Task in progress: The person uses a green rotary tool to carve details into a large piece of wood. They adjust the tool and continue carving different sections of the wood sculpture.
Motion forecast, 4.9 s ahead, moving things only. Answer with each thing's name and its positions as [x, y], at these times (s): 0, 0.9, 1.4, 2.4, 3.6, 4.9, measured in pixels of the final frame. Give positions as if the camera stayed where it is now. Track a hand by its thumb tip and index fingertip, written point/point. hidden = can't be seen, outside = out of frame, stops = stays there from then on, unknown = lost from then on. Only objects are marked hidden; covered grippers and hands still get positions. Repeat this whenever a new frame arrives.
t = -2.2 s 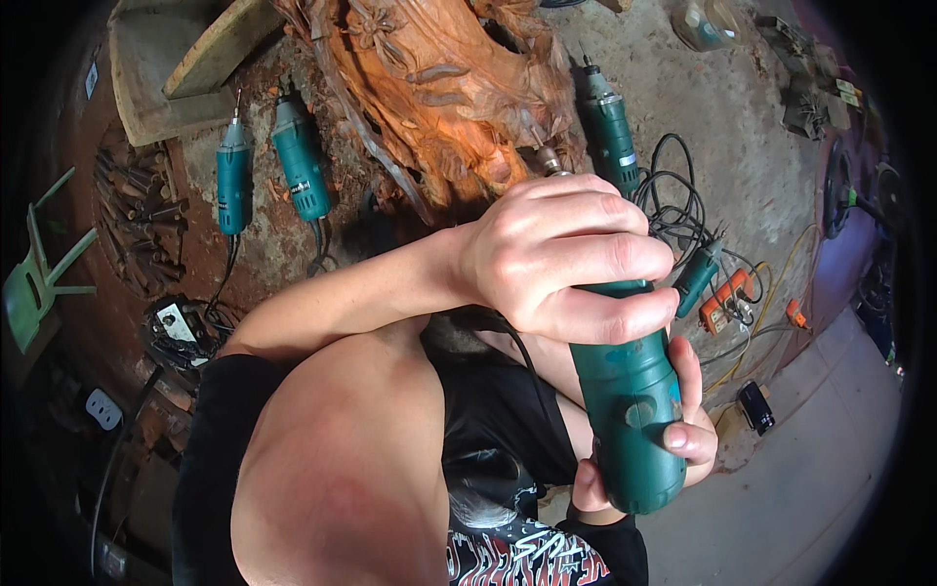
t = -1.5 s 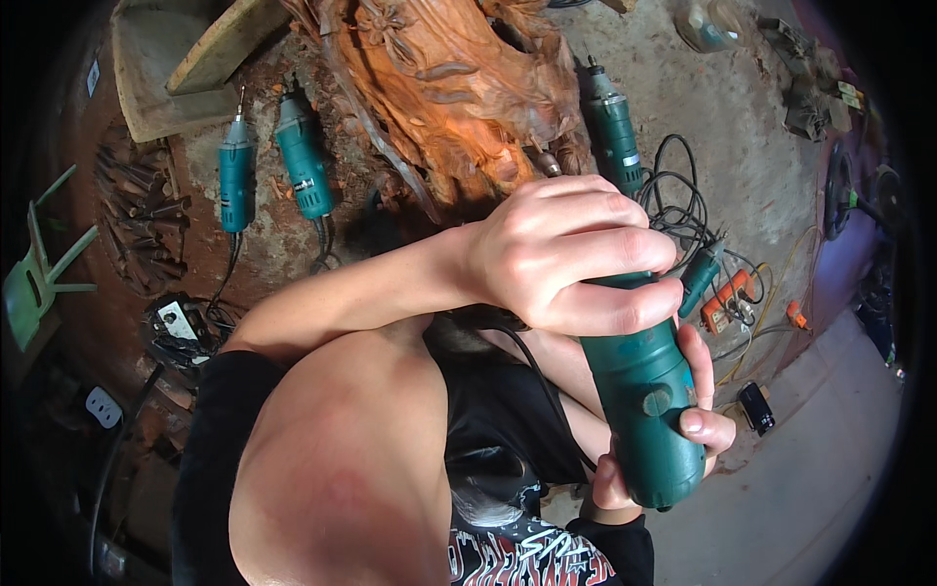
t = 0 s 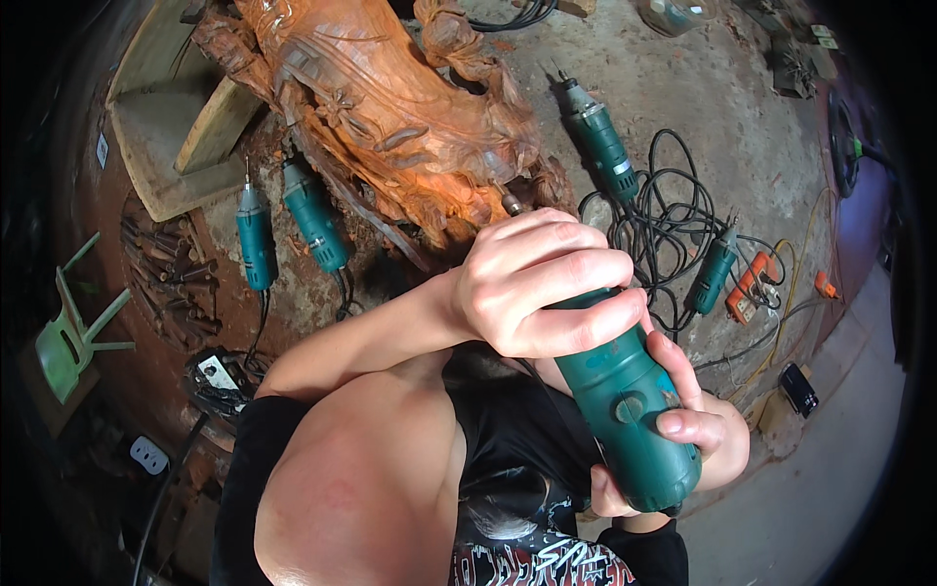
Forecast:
left hand: [619, 298]/[640, 295] [621, 321]/[641, 312] [621, 304]/[645, 295] [613, 316]/[637, 302] [624, 322]/[637, 308] [612, 304]/[619, 295]
right hand: [592, 470]/[656, 404] [611, 458]/[590, 365] [570, 456]/[669, 432] [570, 461]/[675, 418] [568, 473]/[678, 415] [579, 456]/[648, 349]

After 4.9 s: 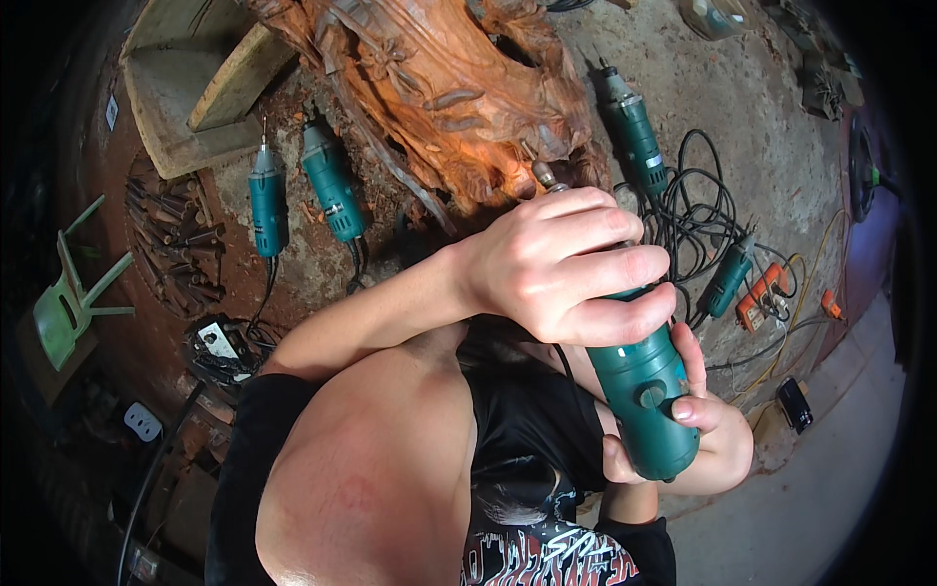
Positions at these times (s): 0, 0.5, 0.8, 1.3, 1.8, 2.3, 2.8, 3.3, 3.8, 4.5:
green rotary carving tool: [631, 356] [622, 351] [607, 368] [607, 364] [609, 366] [612, 364] [614, 364] [615, 356] stops
left hand: [649, 296]/[663, 288] [644, 286]/[657, 285] [648, 270]/[655, 300] [641, 272]/[654, 295] [641, 279]/[653, 298] [648, 295]/[659, 297] [653, 306]/[659, 300] [643, 294]/[658, 292] [631, 295]/[645, 292] [643, 285]/[659, 289]
right hand: [594, 449]/[676, 345] [587, 455]/[678, 348] [574, 456]/[675, 364] [569, 454]/[676, 384] [569, 458]/[677, 415] [575, 456]/[678, 436] [579, 445]/[671, 437] [567, 451]/[671, 434] [573, 454]/[681, 418] [580, 452]/[680, 374]

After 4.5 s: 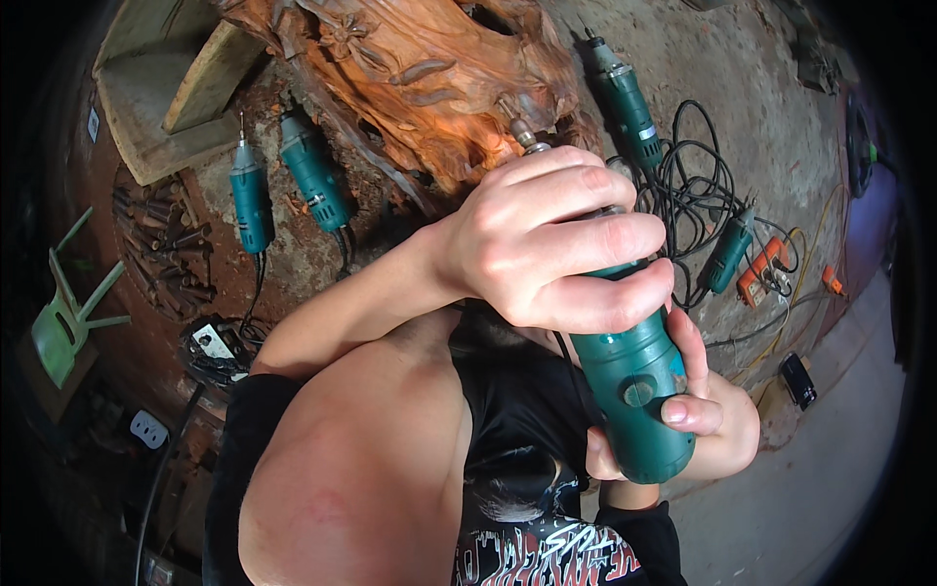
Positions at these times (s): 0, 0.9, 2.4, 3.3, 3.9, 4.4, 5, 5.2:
green rotary carving tool: [618, 341] [673, 375] [698, 293] [697, 296] [698, 298] [706, 303] stops
left hand: [643, 264]/[662, 269] [671, 305]/[688, 303] [684, 230]/[708, 231] [685, 237]/[710, 236] [681, 238]/[707, 236] [685, 247]/[714, 242] stops
right hand: [581, 442]/[685, 360] [686, 378]/[707, 299] [696, 363]/[744, 262] [696, 363]/[742, 265] [696, 362]/[741, 263] [702, 369]/[748, 269] stops

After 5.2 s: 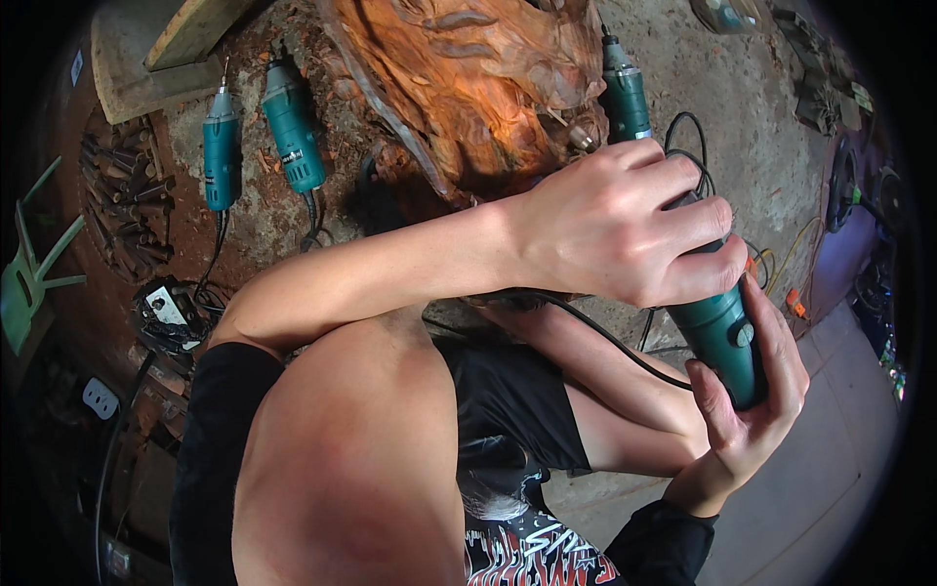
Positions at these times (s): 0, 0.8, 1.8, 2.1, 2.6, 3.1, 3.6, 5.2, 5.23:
green rotary carving tool: [704, 306] [708, 301] [639, 344] [622, 307] [619, 292] [616, 286] [618, 285] [609, 290] [607, 291]
left hand: [684, 247]/[716, 247] [702, 245]/[715, 237] [639, 284]/[659, 280] [624, 262]/[653, 250] [615, 254]/[651, 230] [616, 251]/[647, 224] [617, 255]/[649, 229] [615, 259]/[642, 244] [616, 259]/[643, 245]
right hand: [693, 369]/[744, 279] [690, 361]/[747, 271] [615, 397]/[680, 325] [607, 370]/[666, 298] [610, 362]/[667, 284] [609, 360]/[668, 279] [607, 362]/[669, 282] [599, 361]/[652, 306] [599, 361]/[652, 305]

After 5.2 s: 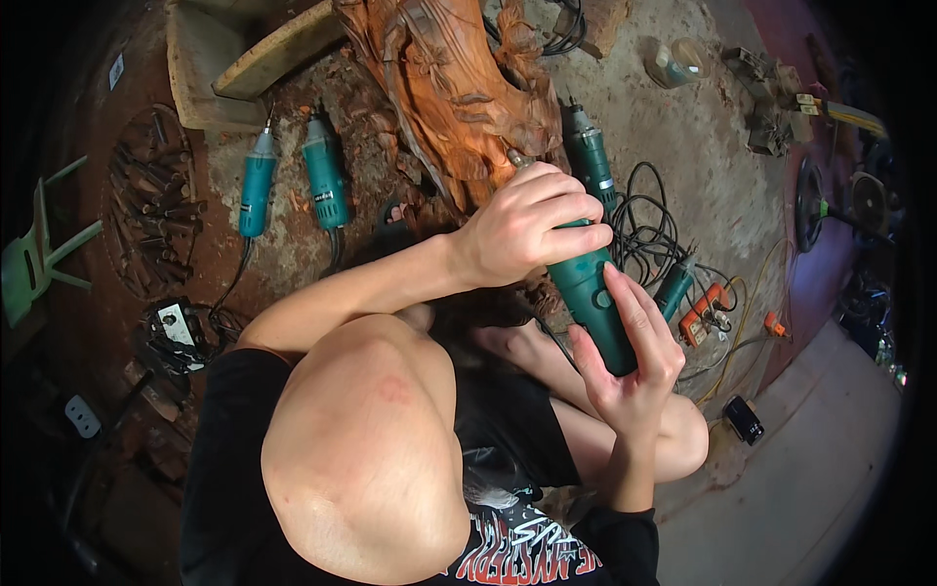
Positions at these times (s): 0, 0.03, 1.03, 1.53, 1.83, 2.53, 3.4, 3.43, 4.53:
green rotary carving tool: [577, 270] [575, 270] [577, 268] [577, 266] [575, 261] [573, 267] [574, 283] [575, 283] [575, 295]
left hand: [580, 251]/[597, 236] [581, 251]/[598, 236] [582, 246]/[597, 230] [581, 245]/[595, 227] [580, 243]/[595, 222] [578, 248]/[596, 227] [577, 261]/[593, 248] [577, 261]/[594, 249] [573, 272]/[595, 261]
right hand: [578, 329]/[607, 269] [578, 329]/[608, 269] [578, 320]/[612, 260] [579, 321]/[613, 259] [576, 318]/[613, 254] [573, 322]/[612, 262] [572, 333]/[611, 278] [572, 333]/[610, 278] [568, 344]/[610, 290]

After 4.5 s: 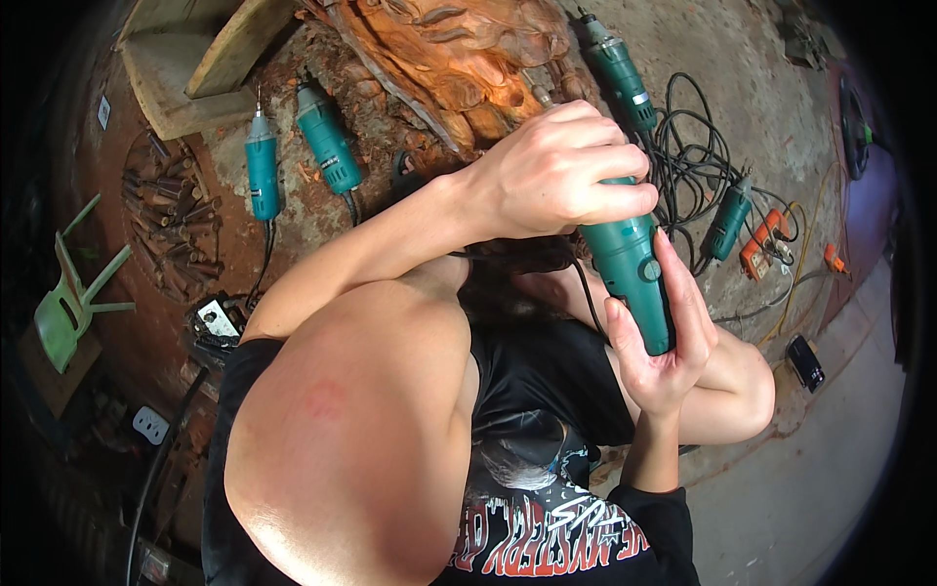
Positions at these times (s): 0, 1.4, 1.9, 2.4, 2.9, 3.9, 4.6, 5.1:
green rotary carving tool: [618, 239] [620, 216] [623, 215] [622, 214] [616, 209] [613, 221] [617, 210] [615, 203]
left hand: [613, 210]/[638, 194] [621, 186]/[638, 169] [622, 185]/[640, 168] [615, 186]/[635, 165] [614, 181]/[633, 157] [610, 193]/[631, 174] [610, 185]/[635, 165] [609, 178]/[630, 156]
right hand: [614, 300]/[660, 231] [618, 282]/[660, 208] [619, 281]/[659, 209] [622, 280]/[660, 205] [622, 274]/[657, 200] [620, 283]/[657, 212] [620, 274]/[661, 201] [623, 268]/[659, 195]

